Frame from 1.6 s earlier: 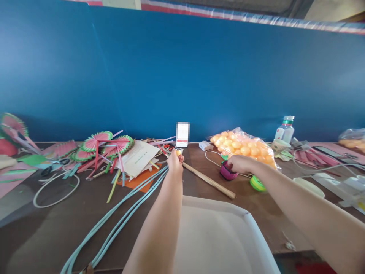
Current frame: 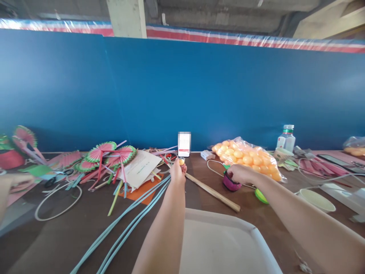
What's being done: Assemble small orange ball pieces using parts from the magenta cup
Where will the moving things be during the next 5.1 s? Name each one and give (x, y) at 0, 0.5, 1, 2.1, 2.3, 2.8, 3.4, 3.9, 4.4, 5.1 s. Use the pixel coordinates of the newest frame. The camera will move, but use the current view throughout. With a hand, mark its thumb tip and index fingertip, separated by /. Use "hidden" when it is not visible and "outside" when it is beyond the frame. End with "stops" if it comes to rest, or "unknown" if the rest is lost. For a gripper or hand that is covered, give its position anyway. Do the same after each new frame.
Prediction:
small orange ball piece: (181, 161) (181, 161) (180, 162) (182, 162) (181, 162) (182, 163) (187, 160) (188, 160) stops
tiny metal part: hidden (226, 158) (194, 153) hidden hidden (199, 163) (197, 161) stops
left hand: (177, 158)/(180, 160) (178, 157)/(180, 160) (177, 158)/(179, 159) (178, 157)/(180, 159) (178, 157)/(180, 160) (179, 158)/(180, 160) (183, 157)/(188, 157) (185, 157)/(189, 157) stops
right hand: (236, 180)/(232, 181) (226, 160)/(226, 160) (197, 157)/(197, 151) (201, 161)/(200, 160) (201, 166)/(199, 157) (200, 160)/(200, 159) stops

